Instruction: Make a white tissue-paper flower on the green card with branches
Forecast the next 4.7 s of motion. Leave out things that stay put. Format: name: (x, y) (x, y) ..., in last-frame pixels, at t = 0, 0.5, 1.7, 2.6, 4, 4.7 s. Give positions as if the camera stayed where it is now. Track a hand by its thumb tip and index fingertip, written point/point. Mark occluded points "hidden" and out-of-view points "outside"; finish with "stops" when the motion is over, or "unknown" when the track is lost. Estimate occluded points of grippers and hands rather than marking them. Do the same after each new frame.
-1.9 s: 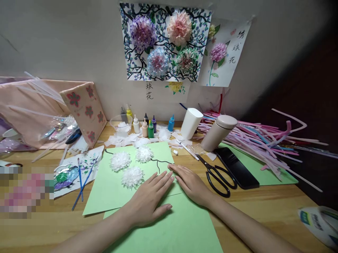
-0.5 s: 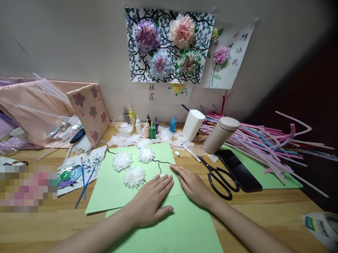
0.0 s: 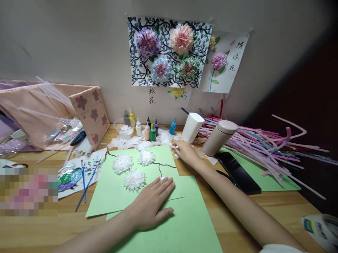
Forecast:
pointed wooden craft stick: hidden hidden hidden hidden (193, 142) (188, 174)
white tissue-paper piece: hidden hidden hidden hidden (169, 156) (170, 183)
left hand: (174, 214)/(178, 185) (174, 215)/(178, 186) (173, 213)/(178, 186) (173, 211)/(179, 185) (167, 154)/(167, 158) (167, 179)/(168, 177)
right hand: (176, 149)/(173, 148) (178, 146)/(176, 146) (175, 145)/(175, 143) (179, 141)/(177, 142) (188, 147)/(188, 150) (172, 179)/(174, 180)

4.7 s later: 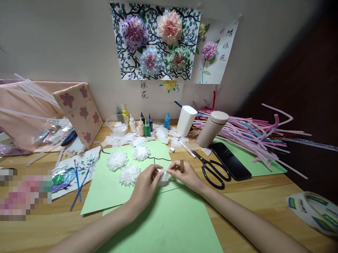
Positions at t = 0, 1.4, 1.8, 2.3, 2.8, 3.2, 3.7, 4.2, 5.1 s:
pointed wooden craft stick: (182, 166) (183, 176) (181, 178) (181, 174) (178, 175) (179, 172) stops
left hand: (161, 172)/(163, 171) (157, 168)/(158, 172) (156, 168)/(157, 172) (157, 168)/(158, 172) (157, 167)/(158, 171) (156, 168)/(157, 172) (156, 168)/(158, 173) stops

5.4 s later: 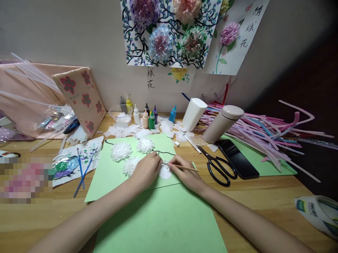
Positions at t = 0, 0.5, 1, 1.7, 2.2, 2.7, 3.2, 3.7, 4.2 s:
left hand: (160, 160)/(160, 167) (156, 163)/(161, 165) (151, 166)/(161, 166) stops

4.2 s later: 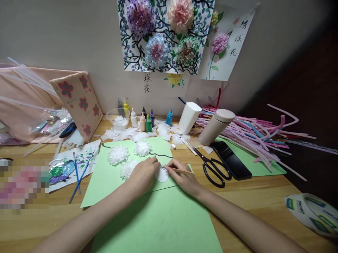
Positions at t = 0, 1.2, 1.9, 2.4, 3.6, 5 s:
pointed wooden craft stick: (178, 170) (181, 169) (184, 166) (199, 164) (191, 165) (180, 171)
white tissue-paper piece: hidden hidden hidden (173, 130) (163, 162) (161, 172)
left hand: (149, 171)/(160, 170) (151, 171)/(160, 170) (149, 171)/(159, 170) (172, 141)/(170, 136) (158, 161)/(158, 163) (157, 165)/(157, 168)
right hand: (167, 167)/(167, 171) (169, 164)/(168, 170) (176, 161)/(173, 167) (188, 154)/(182, 158) (182, 159)/(172, 164) (171, 166)/(169, 174)

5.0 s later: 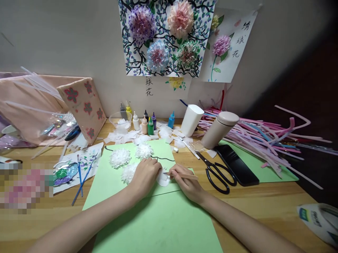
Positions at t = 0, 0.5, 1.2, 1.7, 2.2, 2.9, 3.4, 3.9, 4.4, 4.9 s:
pointed wooden craft stick: (182, 176) (181, 175) (180, 176) (180, 175) (180, 175) (179, 175) (195, 167) (186, 151) (189, 155) (196, 149)
white tissue-paper piece: hidden hidden hidden hidden hidden hidden hidden (180, 143) (174, 154) (187, 149)
left hand: (159, 168)/(159, 172) (158, 168)/(160, 170) (157, 168)/(160, 168) (156, 168)/(160, 166) (156, 169)/(160, 165) (157, 169)/(162, 164) (156, 168)/(161, 164) (155, 168)/(161, 163) (158, 164)/(161, 159) (157, 165)/(160, 160)
right hand: (173, 171)/(170, 178) (171, 172)/(169, 177) (170, 172)/(169, 178) (170, 171)/(170, 178) (170, 171)/(169, 177) (170, 171)/(170, 178) (183, 159)/(177, 162) (185, 147)/(183, 150) (182, 156)/(183, 156) (193, 152)/(192, 151)

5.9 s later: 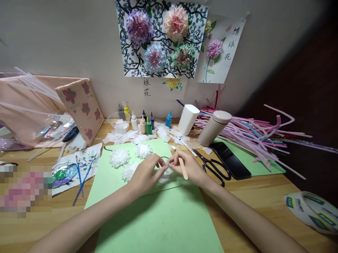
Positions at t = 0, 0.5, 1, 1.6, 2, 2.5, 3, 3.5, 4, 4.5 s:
pointed wooden craft stick: (183, 167) (181, 166) (184, 171) (182, 171) (187, 178) (181, 179) (180, 183) (179, 183) (180, 168) (180, 173)
white tissue-paper piece: (168, 169) (161, 163) (160, 176) (165, 171) stops
left hand: (166, 167)/(165, 167) (157, 156)/(157, 159) (159, 170)/(158, 173) (160, 168)/(161, 170) (159, 164)/(163, 167) stops
right hand: (171, 164)/(176, 164) (179, 165)/(180, 166) (178, 162)/(175, 170) (176, 163)/(177, 172) (180, 171)/(181, 180) (175, 173)/(174, 180) (172, 176)/(173, 182) (171, 177)/(172, 183) (174, 161)/(176, 174) (173, 165)/(175, 177)

